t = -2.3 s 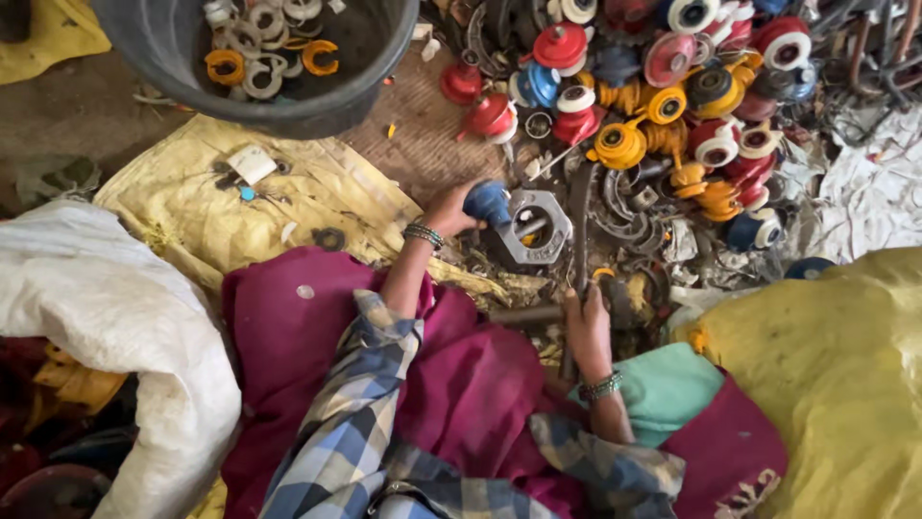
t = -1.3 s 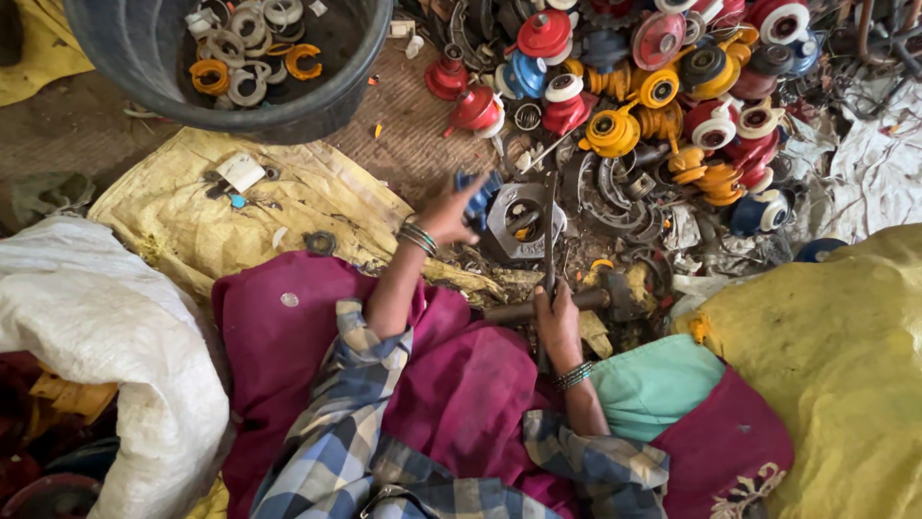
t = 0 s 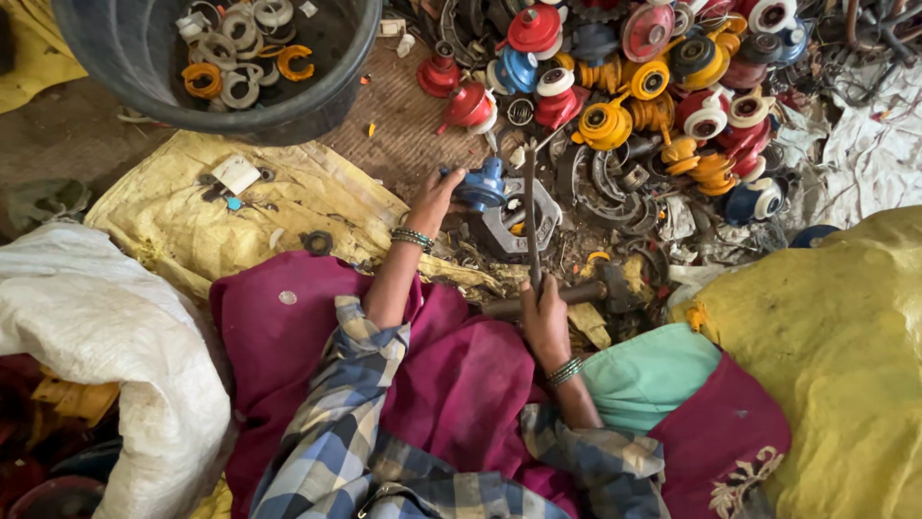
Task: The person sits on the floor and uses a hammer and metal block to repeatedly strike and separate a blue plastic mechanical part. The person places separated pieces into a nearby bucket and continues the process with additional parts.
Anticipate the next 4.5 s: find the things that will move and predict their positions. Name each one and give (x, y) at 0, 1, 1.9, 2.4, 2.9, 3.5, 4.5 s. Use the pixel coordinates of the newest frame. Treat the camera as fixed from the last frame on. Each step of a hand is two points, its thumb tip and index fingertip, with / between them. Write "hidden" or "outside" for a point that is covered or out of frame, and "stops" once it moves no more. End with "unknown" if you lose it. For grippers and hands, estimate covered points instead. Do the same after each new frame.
blue plastic regulator part: (480, 185) (486, 202) (482, 199) (474, 200) (474, 202) (475, 198) (508, 226)
curved metal blade: (530, 223) (520, 243) (596, 232) (594, 229) (573, 220) (640, 196) (646, 231)
left hand: (460, 169)/(464, 170) (479, 165)/(474, 176) (472, 165)/(461, 179) (465, 164)/(457, 178) (464, 165)/(453, 180) (457, 163)/(452, 177) (506, 244)/(489, 240)
right hand: (526, 283)/(535, 282) (550, 329)/(553, 318) (587, 344)/(584, 325) (583, 331)/(575, 318) (577, 328)/(571, 312) (631, 241)/(643, 240) (534, 246)/(539, 224)

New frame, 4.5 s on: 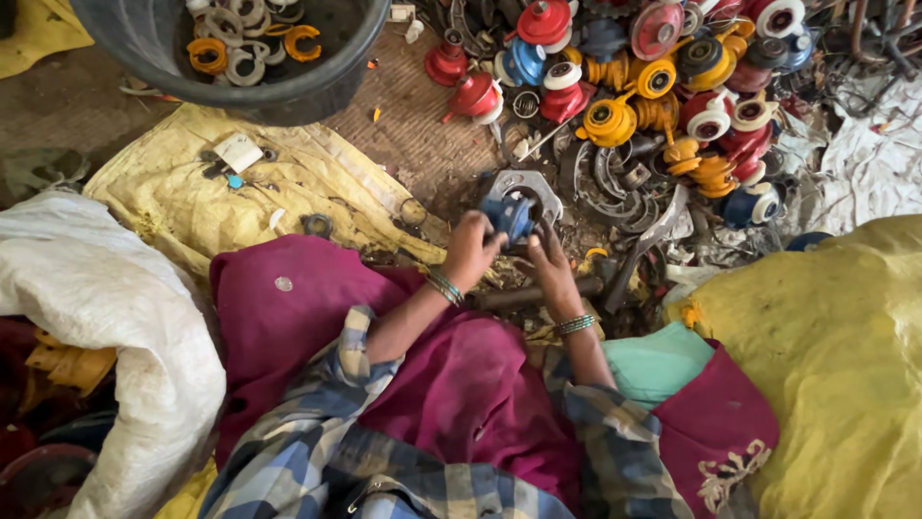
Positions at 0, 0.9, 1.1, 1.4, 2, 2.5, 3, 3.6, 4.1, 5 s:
blue plastic regulator part: (509, 219) (567, 239) (578, 250) (582, 248) (592, 227) (577, 239) (539, 243) (572, 253) (566, 255) (550, 251)
left hand: (506, 237)/(489, 232) (539, 257)/(539, 242) (507, 216)/(506, 209) (502, 211)/(499, 206) (480, 188)/(476, 182) (478, 186)/(473, 178) (490, 191)/(486, 187) (566, 274)/(566, 237) (560, 275)/(568, 250) (553, 265)/(537, 238)
right hand: (534, 240)/(540, 219) (602, 239)/(569, 228) (616, 241)/(572, 228) (623, 242)/(580, 226) (592, 236)/(611, 209) (542, 245)/(556, 219) (528, 255)/(546, 220) (603, 252)/(576, 236) (588, 249)/(561, 239) (585, 249)/(561, 235)

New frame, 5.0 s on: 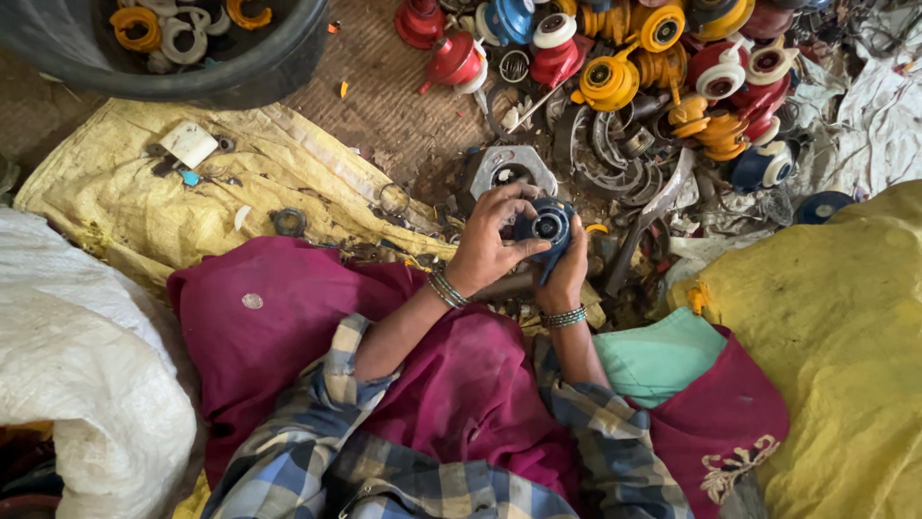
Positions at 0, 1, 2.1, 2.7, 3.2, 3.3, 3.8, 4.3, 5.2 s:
blue plastic regulator part: (545, 226) (550, 221) (535, 221) (553, 239) (548, 239) (542, 229) (457, 170) (480, 178) (489, 192)
curved metal blade: (651, 215) (651, 215) (651, 215) (651, 215) (651, 215) (651, 215) (661, 220) (670, 218) (512, 168)
left hand: (548, 245)/(530, 216) (537, 234)/(526, 200) (470, 159)/(461, 149) (551, 279)/(557, 196) (548, 278)/(547, 202) (546, 263)/(535, 189) (478, 188)/(436, 139) (495, 206)/(449, 127) (486, 216)/(463, 165)
right hand: (581, 221)/(556, 206) (583, 215)/(563, 197) (524, 233)/(542, 198) (586, 217)/(553, 209) (573, 214)/(542, 214) (563, 214)/(537, 210) (612, 208)/(664, 208) (635, 212)/(652, 220) (534, 257)/(561, 221)

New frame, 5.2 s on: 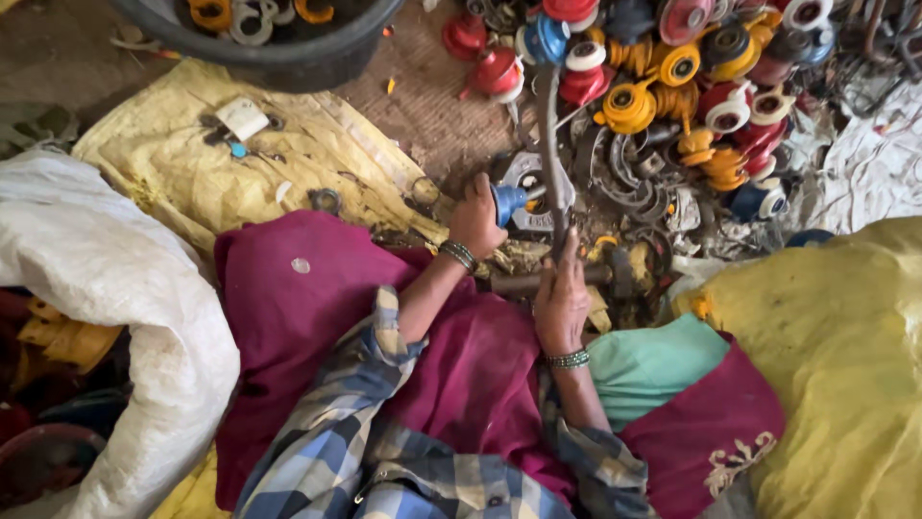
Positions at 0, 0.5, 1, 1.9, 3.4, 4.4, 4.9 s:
blue plastic regulator part: (506, 203) (502, 199) (503, 194) (501, 174) (475, 206) (492, 182) (505, 188)
curved metal blade: (552, 166) (568, 158) (632, 162) (640, 259) (640, 259) (658, 251) (660, 183)
left hand: (500, 226)/(484, 175) (501, 223)/(478, 183) (509, 183)/(492, 197) (479, 151)/(497, 144) (496, 225)/(490, 216) (502, 202)/(501, 198) (507, 214)/(502, 213)
right hand: (547, 265)/(576, 232) (547, 268)/(579, 239) (590, 255)/(631, 240) (521, 243)/(524, 223) (480, 250)/(489, 233) (628, 217)/(627, 211) (595, 249)/(593, 251)

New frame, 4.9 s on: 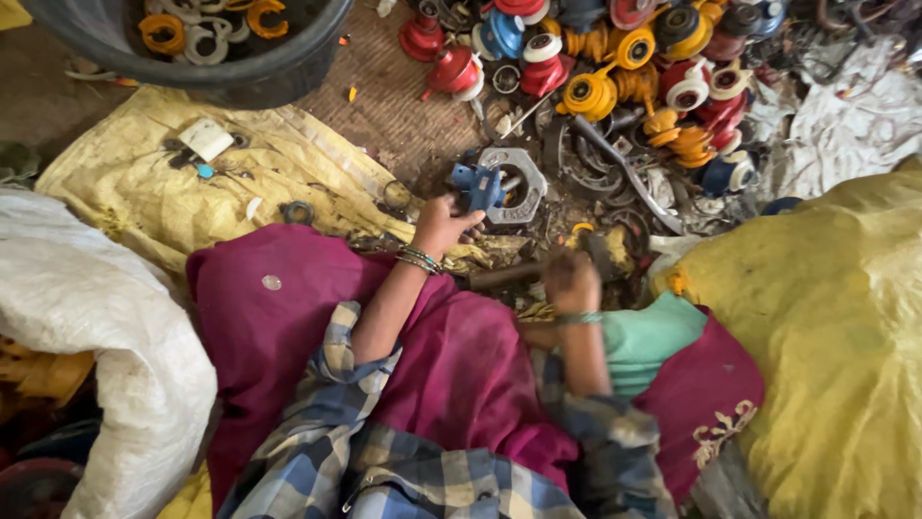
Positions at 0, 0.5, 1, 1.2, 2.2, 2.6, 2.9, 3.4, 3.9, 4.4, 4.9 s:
blue plastic regulator part: (478, 186) (474, 161) (486, 191) (488, 194) (483, 172) (489, 169) (490, 170) (490, 169) (480, 164) stops
hammer with wooden handle: (545, 267) (553, 266) (547, 269) (547, 267) (567, 230) (532, 219) (668, 206) (621, 195) (553, 206) (529, 214) (568, 209)
left hand: (483, 211)/(478, 211) (465, 186)/(469, 185) (473, 213)/(458, 215) (477, 216)/(467, 230) (473, 197)/(459, 207) (483, 193)/(468, 203) stops
right hand: (573, 238)/(571, 240) (512, 265)/(520, 257) (495, 286)/(511, 259) (511, 265)/(522, 252) (538, 264)/(552, 257) (516, 264)/(543, 247) (584, 255)/(637, 242) (568, 261)/(610, 246) (535, 265)/(562, 243) (522, 264)/(557, 240) (533, 262)/(567, 248)

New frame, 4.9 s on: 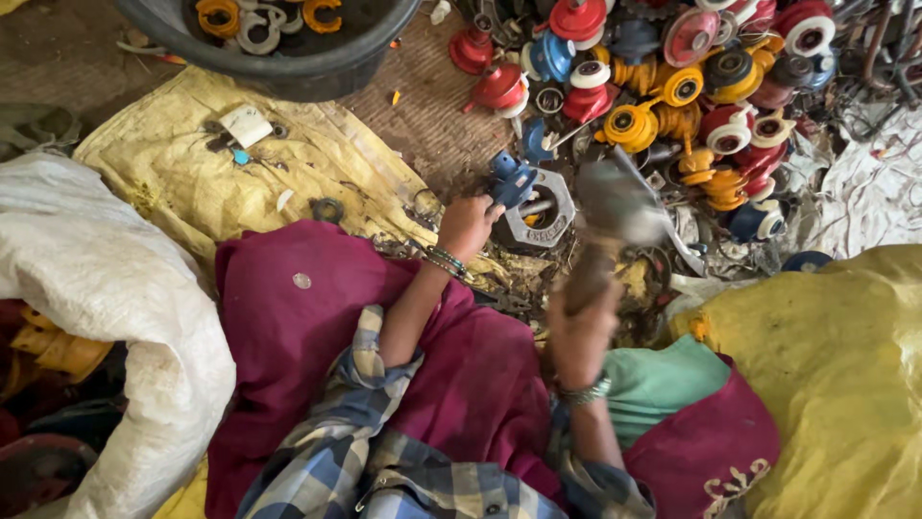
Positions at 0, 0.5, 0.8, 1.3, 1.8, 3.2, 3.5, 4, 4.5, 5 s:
blue plastic regulator part: (511, 180) (489, 175) (532, 180) (550, 234) (531, 231) (522, 234) (494, 224) (475, 270) (476, 262) (477, 254)
hammer with wooden handle: (602, 242) (570, 253) (576, 291) (560, 320) stops
small dark ring: hidden hidden hidden hidden hidden hidden (554, 241) (570, 210) (579, 150) (566, 182)
left hand: (506, 207)/(488, 215) (494, 191)/(489, 210) (505, 199)/(503, 219) (512, 216)/(513, 243) (531, 232)/(513, 205) (517, 232)/(507, 208) (488, 224)/(471, 212) (468, 254)/(463, 247) (486, 234)/(478, 228) (505, 206)/(483, 171)
right hand: (553, 287)/(590, 276) (544, 300)/(554, 287) (559, 298)/(558, 297) (567, 237)/(559, 221) (538, 250)/(555, 235) (530, 250)/(539, 227) (541, 245)/(543, 231) (558, 214)/(560, 200) (550, 162)/(563, 146) (545, 172)/(554, 170)

